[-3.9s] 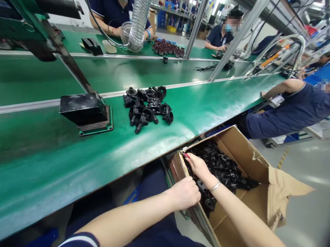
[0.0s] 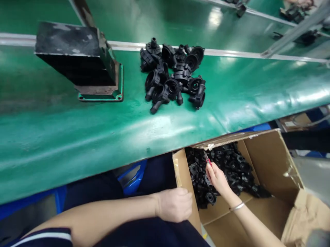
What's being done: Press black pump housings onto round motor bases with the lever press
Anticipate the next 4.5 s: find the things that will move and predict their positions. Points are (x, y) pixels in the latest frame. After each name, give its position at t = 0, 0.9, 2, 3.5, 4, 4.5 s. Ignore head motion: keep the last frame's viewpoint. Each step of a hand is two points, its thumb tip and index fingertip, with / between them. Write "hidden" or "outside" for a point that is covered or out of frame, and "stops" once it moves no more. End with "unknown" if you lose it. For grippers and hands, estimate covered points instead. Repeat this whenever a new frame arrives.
cardboard box of black parts: (240, 189) (225, 208) (246, 189) (240, 198) (197, 184) (197, 184)
red utility knife: (208, 161) (195, 198) (196, 199) (197, 201) (170, 184) (102, 141)
left hand: (187, 212)/(185, 208) (176, 170)/(185, 171) (185, 167)/(185, 167) (186, 169)/(184, 170) (167, 175)/(170, 171) outside
right hand: (206, 166)/(207, 174) (184, 200)/(191, 202) (185, 202)/(192, 204) (188, 203)/(192, 206) unknown

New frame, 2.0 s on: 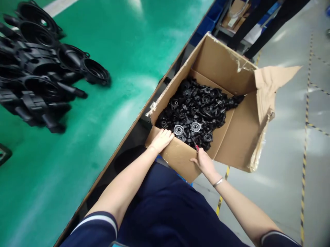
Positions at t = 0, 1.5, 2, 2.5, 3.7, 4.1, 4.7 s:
cardboard box of black parts: (204, 113) (205, 124) (137, 158) stops
red utility knife: (197, 148) (200, 148) (159, 163) (13, 214) hidden hidden hidden
left hand: (170, 137)/(171, 136) (173, 137)/(172, 139) (157, 157)/(158, 152) outside unknown

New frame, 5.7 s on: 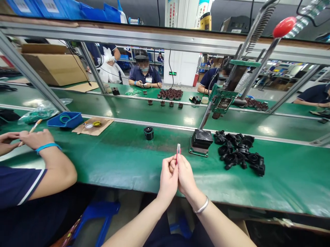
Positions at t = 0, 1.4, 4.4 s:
red utility knife: (178, 154) (101, 96) hidden
left hand: (177, 164)/(175, 158) (77, 121)/(76, 118) (154, 161)/(149, 149)
right hand: (178, 154)/(174, 161) (94, 91)/(99, 99) (211, 176)/(205, 171)

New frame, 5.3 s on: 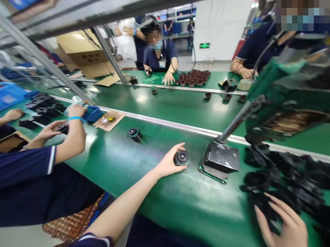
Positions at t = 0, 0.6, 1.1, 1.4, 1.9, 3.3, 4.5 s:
round motor base with green seal: (181, 158) (206, 190) (215, 193) stops
black pump housing: hidden (233, 212) (238, 209) (237, 204) (231, 187) (244, 201) (230, 194)
left hand: (185, 169)/(183, 146) (209, 207)/(209, 171) (208, 191)/(208, 168) (210, 180)/(212, 147) (239, 133)/(239, 118) (218, 166)/(229, 145) (222, 213)/(218, 181)

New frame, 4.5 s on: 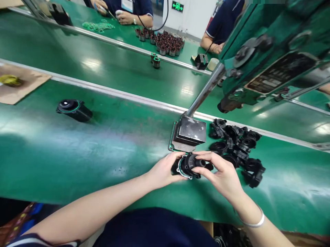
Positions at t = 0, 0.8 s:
black pump housing: (197, 164) (189, 166)
right hand: (194, 170)/(197, 160) (188, 174)/(190, 163)

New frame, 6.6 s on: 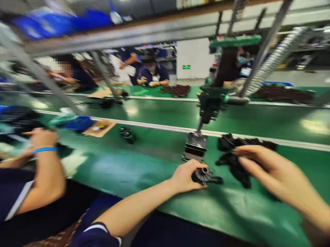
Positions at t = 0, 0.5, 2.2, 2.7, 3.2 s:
round motor base with green seal: (124, 132) (124, 132) (122, 134) (137, 144) (154, 158)
black pump housing: hidden (259, 173) hidden (266, 182) (272, 198)
left hand: (206, 190)/(205, 168) (204, 184)/(207, 170) (129, 135)/(127, 124) (142, 146)/(146, 139) (157, 163)/(161, 154)

